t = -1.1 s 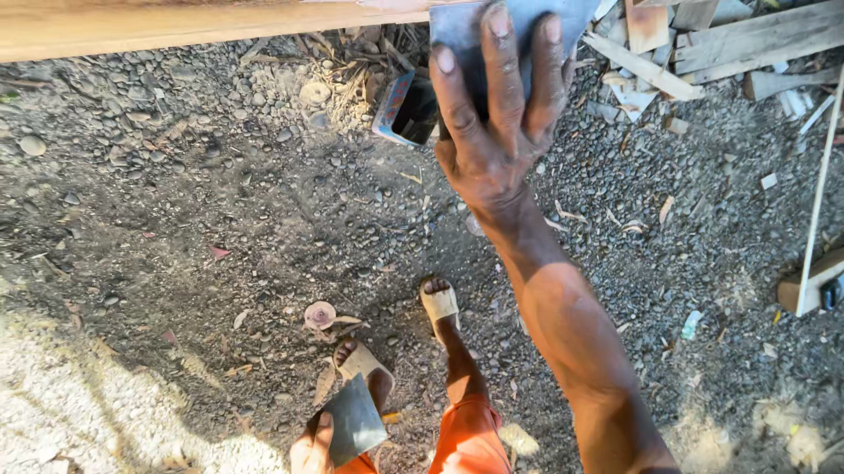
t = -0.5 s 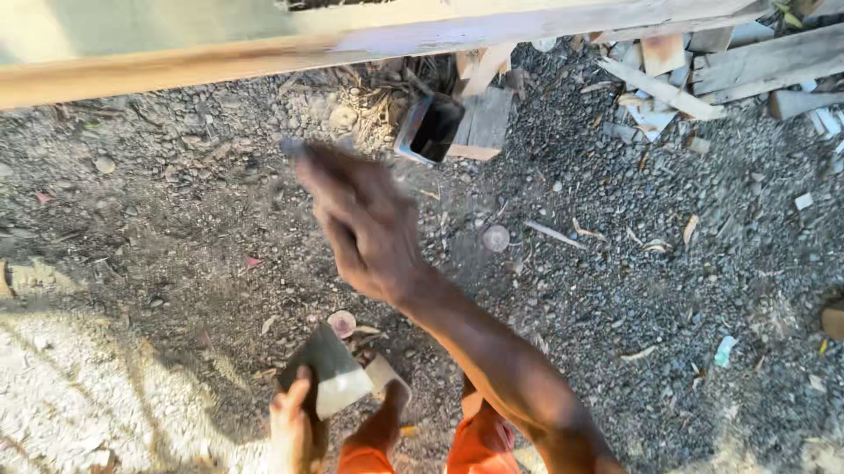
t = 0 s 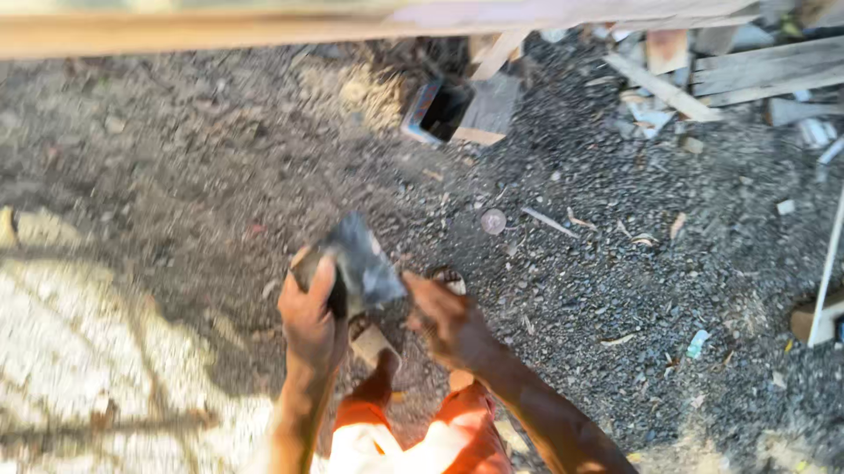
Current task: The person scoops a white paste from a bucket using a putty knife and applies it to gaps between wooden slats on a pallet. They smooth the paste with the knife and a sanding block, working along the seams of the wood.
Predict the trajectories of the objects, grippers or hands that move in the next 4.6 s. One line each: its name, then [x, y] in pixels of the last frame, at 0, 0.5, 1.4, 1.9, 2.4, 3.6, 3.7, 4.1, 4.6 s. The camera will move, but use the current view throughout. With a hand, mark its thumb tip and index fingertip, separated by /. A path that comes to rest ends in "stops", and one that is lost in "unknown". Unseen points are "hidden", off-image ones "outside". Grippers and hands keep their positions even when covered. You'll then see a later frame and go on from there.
metal putty scraper with black grip: [377, 276] [436, 293] [534, 55] [533, 61] [536, 56] [449, 122] [458, 138] [494, 212] [557, 345]
metal putty scraper with black grip: [332, 261] [387, 267] [341, 355] [338, 359] [333, 368] [345, 392] [347, 401] [346, 354] [427, 397]
left hand: [323, 259]/[329, 232] [374, 281]/[375, 253] [323, 364]/[329, 355] [320, 365]/[323, 353] [316, 370]/[315, 354] [322, 382]/[324, 371] [322, 387]/[323, 377] [323, 355]/[331, 342] [368, 369]/[383, 347]
right hand: [409, 310]/[409, 272] [446, 288]/[444, 264] [503, 80]/[488, 49] [481, 72]/[482, 48] [500, 97]/[487, 52] [457, 144]/[462, 119] [465, 160]/[471, 135] [388, 333]/[383, 313] [603, 306]/[588, 295]

